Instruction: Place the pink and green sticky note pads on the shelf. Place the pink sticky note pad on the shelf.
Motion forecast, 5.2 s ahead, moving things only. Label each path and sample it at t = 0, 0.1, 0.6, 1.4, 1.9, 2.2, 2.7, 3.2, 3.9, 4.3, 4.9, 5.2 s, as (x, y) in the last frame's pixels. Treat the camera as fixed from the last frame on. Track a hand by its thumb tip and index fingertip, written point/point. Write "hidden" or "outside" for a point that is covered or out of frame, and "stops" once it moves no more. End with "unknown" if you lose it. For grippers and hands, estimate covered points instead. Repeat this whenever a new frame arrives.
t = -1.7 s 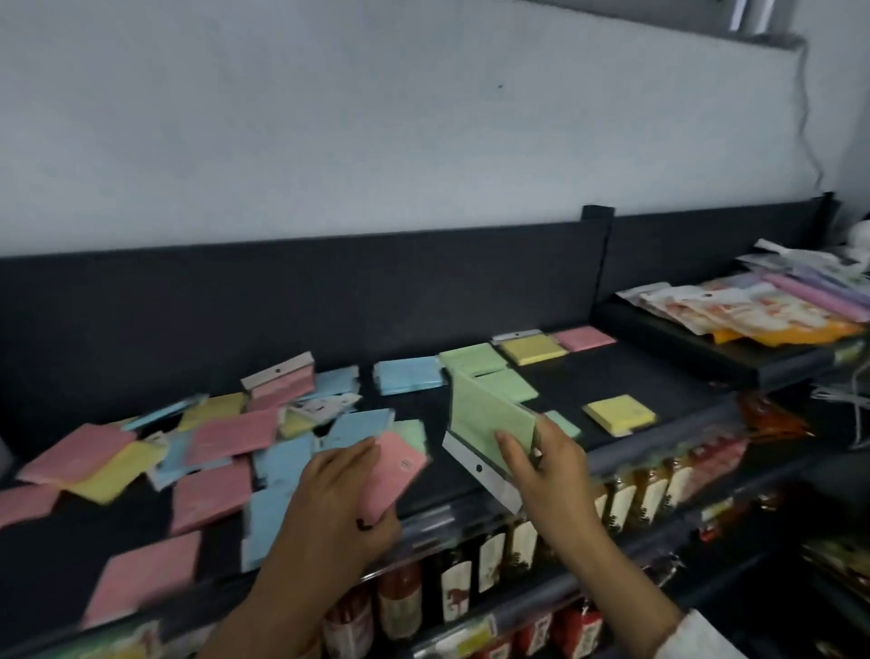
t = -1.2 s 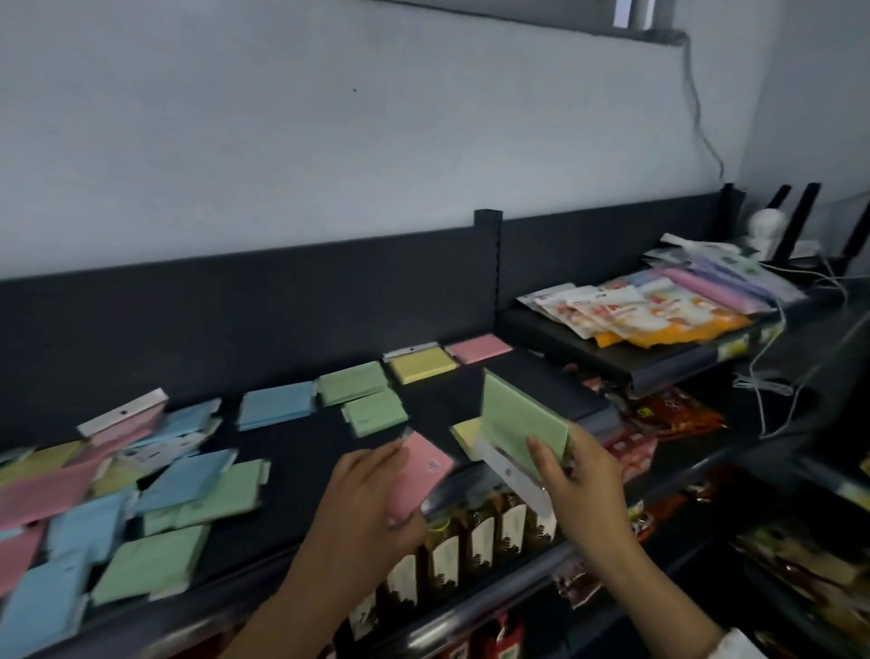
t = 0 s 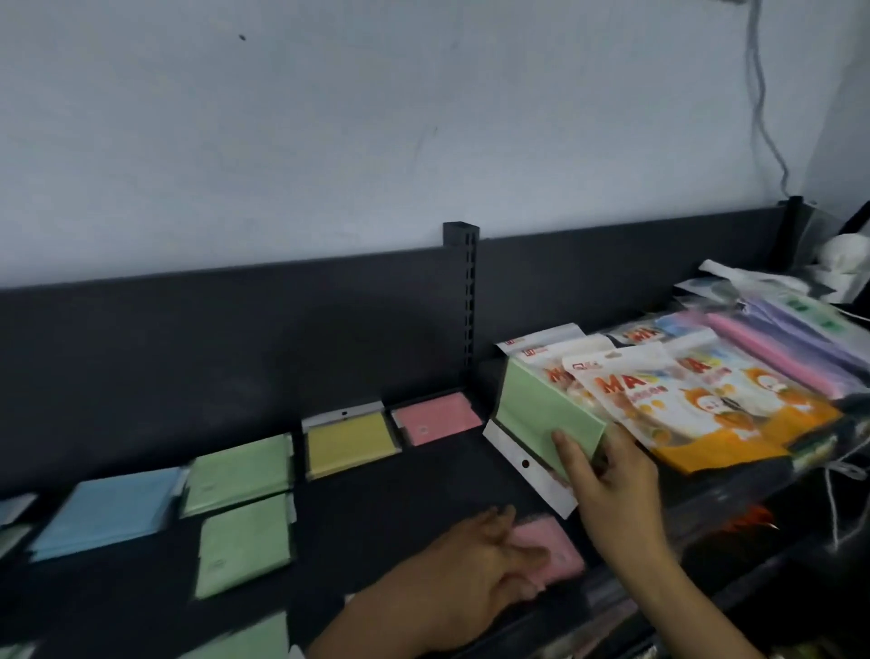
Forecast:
green sticky note pad: (546, 419) (535, 417) (396, 527) (197, 487) (235, 470) stops
left hand: (542, 574)/(557, 531) (523, 552)/(535, 520) (368, 615)/(370, 545) (45, 630)/(37, 584) outside outside outside outside outside outside outside outside
right hand: (555, 436)/(570, 461) (545, 433)/(556, 449) (448, 526)/(400, 515) (246, 479)/(240, 472) (272, 466)/(261, 466) (272, 473)/(255, 469) (202, 479)/(202, 465) outside outside outside outside outside

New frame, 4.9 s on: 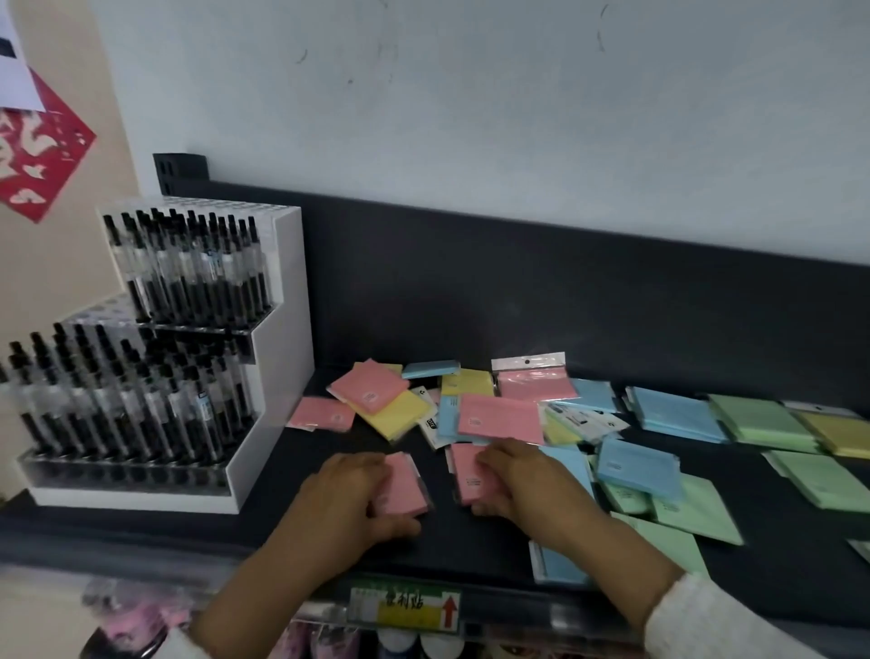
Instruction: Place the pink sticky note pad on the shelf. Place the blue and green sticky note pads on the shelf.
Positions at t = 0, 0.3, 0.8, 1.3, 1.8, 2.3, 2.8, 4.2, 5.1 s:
pink sticky note pad: (400, 486) (400, 480) (399, 423) (603, 464) outside outside outside outside outside
pink sticky note pad: (477, 474) (473, 465) (493, 425) (694, 470) outside outside outside outside outside
left hand: (419, 514)/(398, 451) (414, 493)/(403, 464) (399, 433)/(392, 412) (605, 491)/(609, 477) outside outside outside outside outside
right hand: (467, 504)/(475, 456) (461, 478)/(473, 461) (518, 448)/(494, 403) (754, 505)/(719, 441) outside outside outside outside outside

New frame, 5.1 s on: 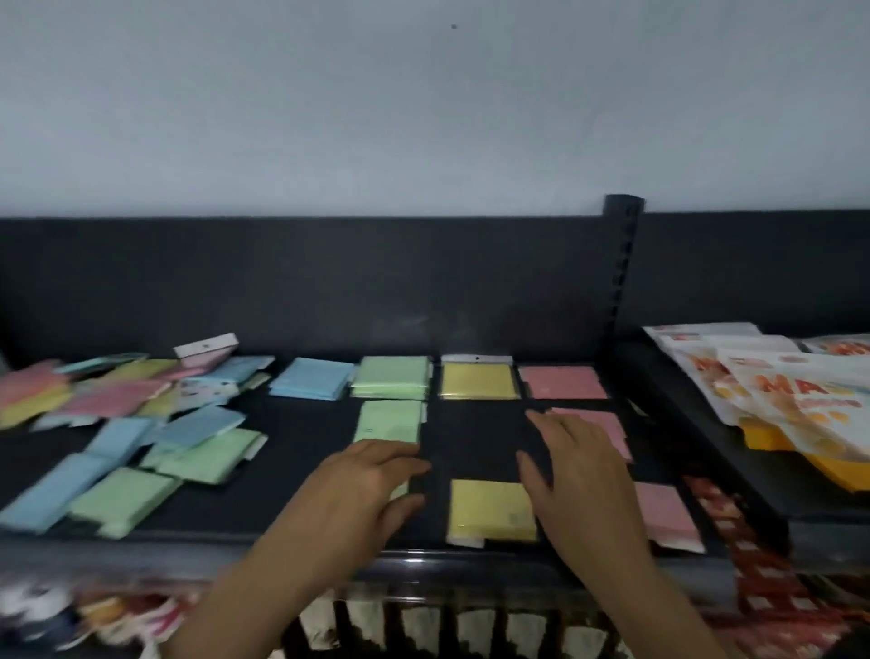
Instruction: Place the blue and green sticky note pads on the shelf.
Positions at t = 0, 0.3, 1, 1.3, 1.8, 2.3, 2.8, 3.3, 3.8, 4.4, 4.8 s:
blue sticky note pad: (57, 492) (57, 492) (57, 492) (73, 469) (5, 445) (140, 478) (257, 505) (251, 500) stops
green sticky note pad: (125, 499) (125, 499) (125, 499) (121, 488) (134, 463) (269, 431) (339, 424) (377, 470) (362, 498) (386, 493) (386, 493)
left hand: (429, 493)/(441, 455) (232, 524)/(246, 483) outside (53, 504)/(63, 457) outside (110, 507)/(151, 427) (221, 496)/(272, 474) (274, 461)/(305, 445) (258, 453)/(283, 434) (144, 458)/(170, 436) (15, 441)/(49, 416)
right hand: (519, 475)/(529, 430) (373, 442)/(381, 395) (34, 495)/(75, 455) (58, 519)/(102, 485) (93, 478)/(106, 468) (217, 449)/(230, 427) (297, 444)/(308, 408) (368, 504)/(349, 460) (299, 495)/(321, 449) (190, 460)/(203, 405) (38, 448)/(58, 403)

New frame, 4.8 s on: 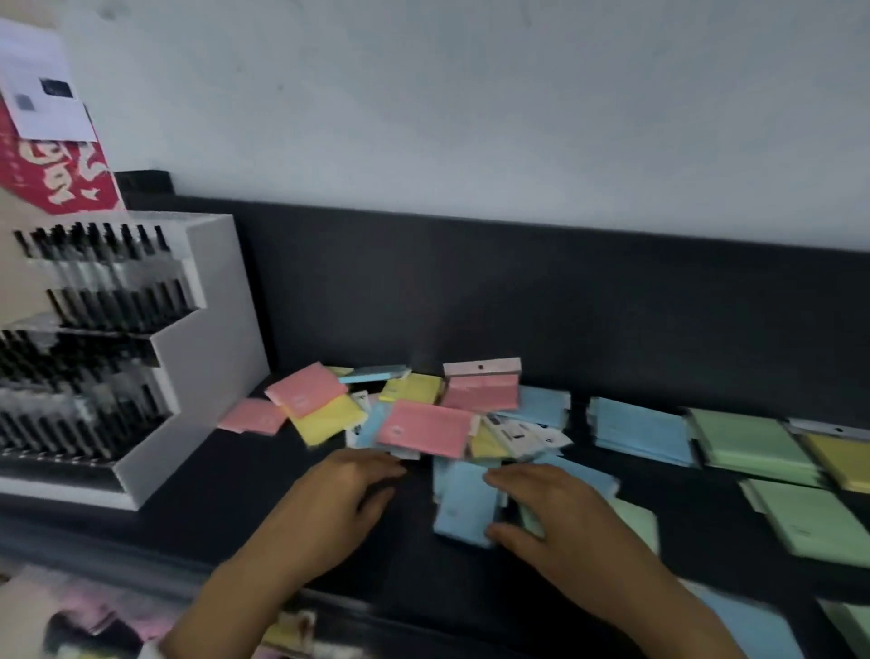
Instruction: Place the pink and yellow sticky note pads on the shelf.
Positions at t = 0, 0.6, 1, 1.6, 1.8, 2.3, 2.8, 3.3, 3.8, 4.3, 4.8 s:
pink sticky note pad: (306, 389) (315, 386) (313, 386) (285, 353) (282, 347) (293, 359) (391, 374) (822, 558) outside outside outside
yellow sticky note pad: (329, 419) (329, 419) (329, 419) (318, 391) (350, 376) (363, 362) (478, 361) outside outside outside outside
wide pink sticky note pad: (426, 428) (393, 423) (431, 429) stops
left hand: (399, 485)/(420, 455) (313, 401)/(295, 356) (304, 400)/(284, 359) (285, 372)/(256, 339) (282, 367)/(254, 331) (275, 363)/(273, 340) (376, 379)/(372, 323) (818, 562)/(829, 498) outside outside outside
right hand: (475, 516)/(465, 451) (346, 432)/(363, 398) (322, 421)/(353, 389) (318, 399)/(326, 397) (369, 382)/(365, 393) (385, 371)/(380, 384) (517, 380)/(507, 389) outside outside outside outside

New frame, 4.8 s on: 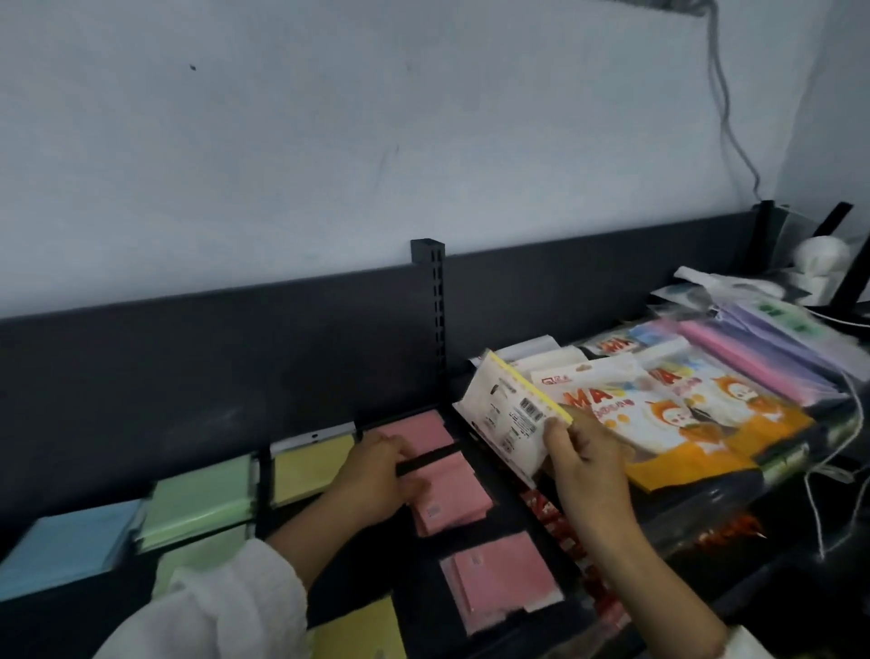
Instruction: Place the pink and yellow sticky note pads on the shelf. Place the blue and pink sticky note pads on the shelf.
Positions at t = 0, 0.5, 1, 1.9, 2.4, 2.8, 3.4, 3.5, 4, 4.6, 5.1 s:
yellow sticky note pad: (513, 414) (378, 483) (266, 517) (296, 465) (307, 461) (315, 459) stops
left hand: (430, 476)/(418, 453) (338, 471)/(352, 476) (225, 519)/(242, 529) outside outside outside outside outside outside outside outside
right hand: (550, 414)/(530, 426) (427, 513)/(397, 489) (334, 555)/(322, 543) (306, 478)/(316, 470) (158, 521)/(164, 487) outside outside outside outside outside outside

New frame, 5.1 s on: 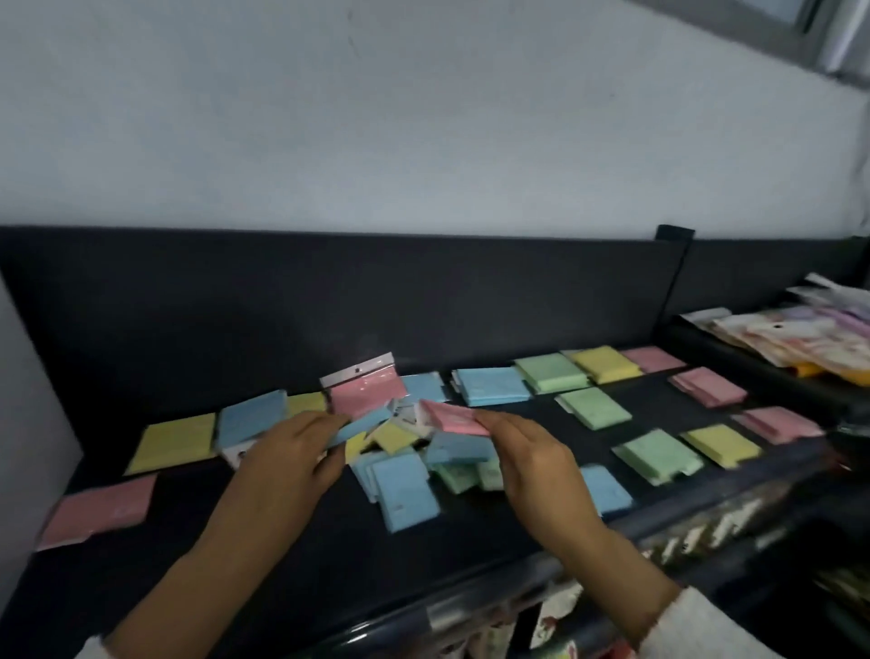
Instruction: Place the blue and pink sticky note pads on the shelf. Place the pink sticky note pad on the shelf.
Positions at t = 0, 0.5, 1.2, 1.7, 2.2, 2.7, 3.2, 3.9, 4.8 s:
blue sticky note pad: (360, 425) (554, 408) (643, 406) (567, 416) (558, 419) (555, 419) (557, 420) (572, 417) (582, 409)
wide pink sticky note pad: (455, 419) (648, 407) (748, 398) (676, 374) (680, 374) (679, 346) (654, 356) (684, 349) (712, 359)
left hand: (338, 462)/(350, 431) (531, 441)/(534, 412) (616, 428)/(620, 405) (568, 427)/(546, 426) (564, 428)/(543, 421) (554, 433)/(533, 423) (561, 430)/(533, 428) (571, 423)/(546, 427) (397, 512)/(382, 499)
right hand: (505, 459)/(476, 415) (698, 440)/(658, 401) (777, 418)/(745, 393) (704, 397)/(670, 371) (715, 402)/(675, 374) (693, 341)/(669, 331) (672, 355)/(658, 356) (666, 355)/(649, 348) (500, 415)/(478, 392)

